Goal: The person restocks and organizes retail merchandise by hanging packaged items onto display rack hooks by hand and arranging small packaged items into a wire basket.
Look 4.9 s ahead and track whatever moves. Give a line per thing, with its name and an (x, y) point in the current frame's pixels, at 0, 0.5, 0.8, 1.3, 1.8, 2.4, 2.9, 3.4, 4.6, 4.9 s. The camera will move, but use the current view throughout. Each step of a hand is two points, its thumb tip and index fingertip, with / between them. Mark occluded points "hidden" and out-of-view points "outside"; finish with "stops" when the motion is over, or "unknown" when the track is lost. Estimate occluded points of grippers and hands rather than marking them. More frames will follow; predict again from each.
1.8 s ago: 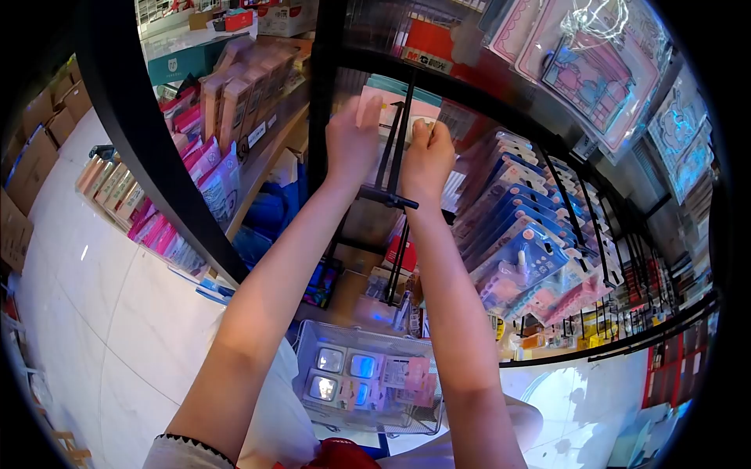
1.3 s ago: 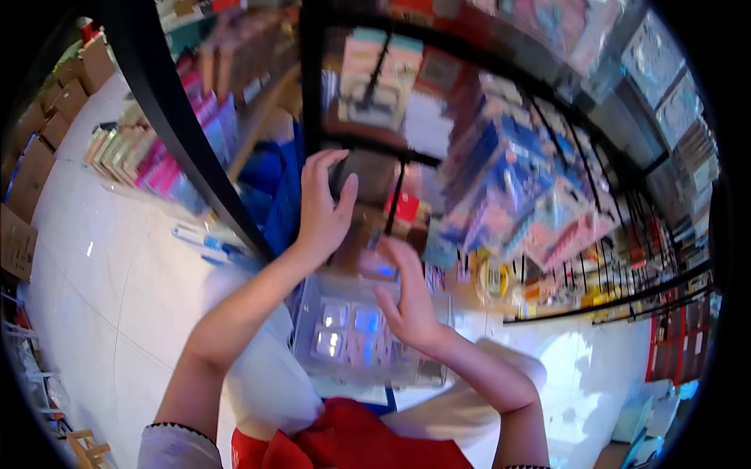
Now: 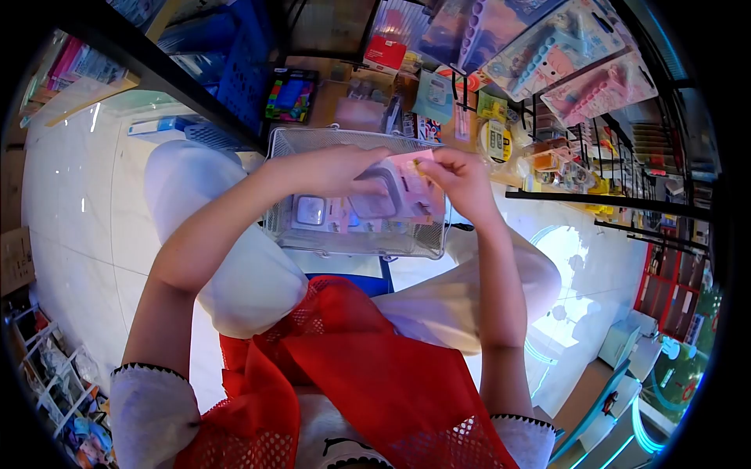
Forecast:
pink carded pack with square case: (392, 188) (406, 148) (397, 143) outside outside stops
pink carded pack with square case: (316, 211) (316, 211) (316, 211) (316, 211) (316, 211) (316, 211) (315, 211) (347, 169) outside outside
left hand: (373, 194)/(389, 161) (400, 146)/(406, 125) (383, 102)/(387, 113) outside outside (314, 36)/(314, 15) (327, 85)/(328, 66) (336, 115)/(346, 89) outside outside
right hand: (420, 166)/(424, 171) (454, 147)/(435, 132) (444, 131)/(428, 116) outside outside (331, 189)/(317, 167) (306, 226)/(301, 189) (355, 154)/(365, 150) (285, 18)/outside outside

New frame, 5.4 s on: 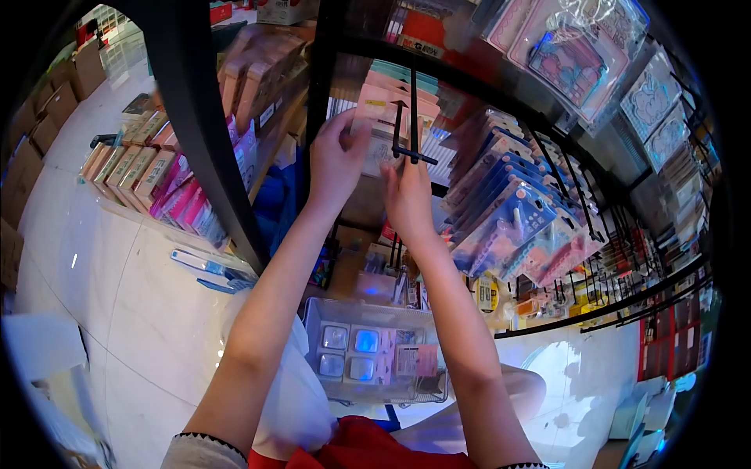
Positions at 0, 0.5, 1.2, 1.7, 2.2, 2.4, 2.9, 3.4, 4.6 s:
pink carded pack with square case: (415, 360) (416, 359) (417, 357) (442, 341) (429, 332) (418, 320) (380, 201) (384, 149) hidden
left hand: (367, 128)/(360, 117) (393, 232)/(401, 219) (409, 315)/(415, 305) (431, 337)/(437, 326) (427, 317)/(426, 316) (417, 278)/(411, 279) (362, 148)/(371, 139) (370, 125)/(359, 119) (366, 359)/(374, 331)
right hand: (390, 168)/(419, 123) (412, 351)/(408, 336) (418, 356)/(419, 349) (454, 348)/(459, 348) (444, 336)/(464, 306) (425, 327)/(459, 289) (372, 218)/(427, 157) (375, 166)/(423, 119) (448, 350)/(451, 333)

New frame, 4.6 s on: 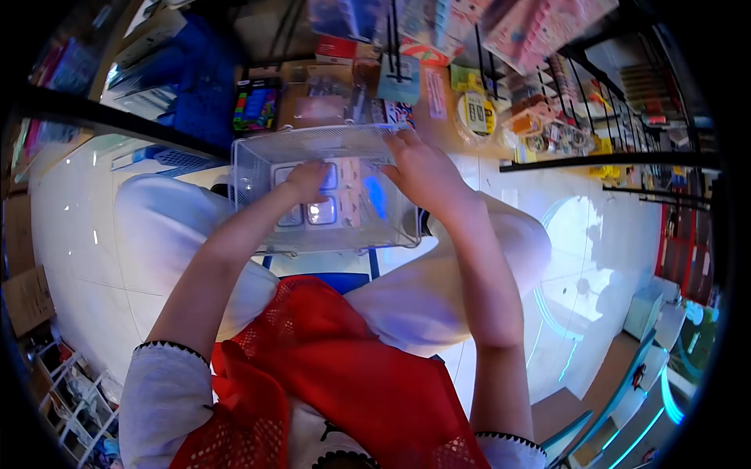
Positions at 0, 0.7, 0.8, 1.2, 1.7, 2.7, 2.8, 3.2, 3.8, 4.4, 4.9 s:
pink carded pack with square case: (331, 176) (325, 179) (331, 178) (314, 117) (156, 27) outside outside outside stops
left hand: (323, 200)/(327, 164) (325, 186)/(324, 169) (326, 188)/(328, 172) (287, 146)/(304, 115) (151, 66)/(125, 24) unknown
right hand: (388, 169)/(391, 144) (391, 188)/(395, 146) (388, 186)/(394, 141) (374, 143)/(410, 91) (177, 74)/outside outside outside outside (238, 60)/(219, 6) (386, 184)/(386, 160) (403, 176)/(409, 152)

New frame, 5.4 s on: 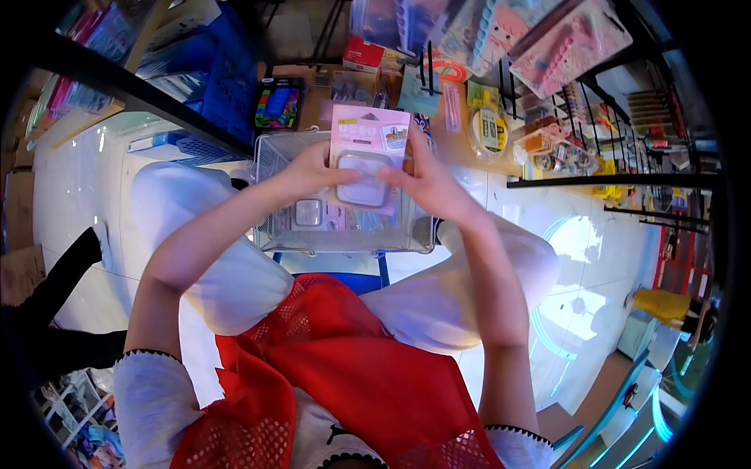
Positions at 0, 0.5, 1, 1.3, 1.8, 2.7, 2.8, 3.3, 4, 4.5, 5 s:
pink carded pack with square case: (367, 161) (247, 38) outside outside outside outside outside outside hidden hidden hidden
pink carded pack with square case: (317, 213) (317, 213) (317, 213) (317, 213) (317, 213) (309, 169) (281, 124) outside outside outside outside
left hand: (360, 176)/(364, 157) outside/(203, 7) outside outside (205, 10)/outside (284, 95)/(278, 79) (283, 86)/(279, 68) outside outside outside (234, 78)/(236, 58)
right hand: (384, 172)/(393, 117) (279, 57)/outside outside outside (272, 104)/(256, 68) (313, 159)/(317, 158) (302, 115)/(303, 111) outside outside (267, 125)/(257, 107) (321, 182)/(340, 182)

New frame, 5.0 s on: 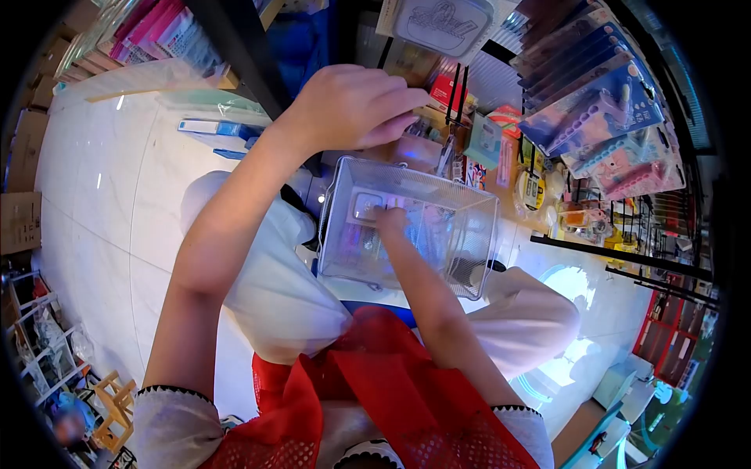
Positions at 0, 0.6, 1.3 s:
pink carded pack with square case: (374, 209) (412, 214) (482, 68)
left hand: (399, 114)/(422, 100) (426, 148)/(442, 132) outside
right hand: (376, 209)/(392, 213) (418, 211)/(420, 204) (530, 28)/(538, 15)

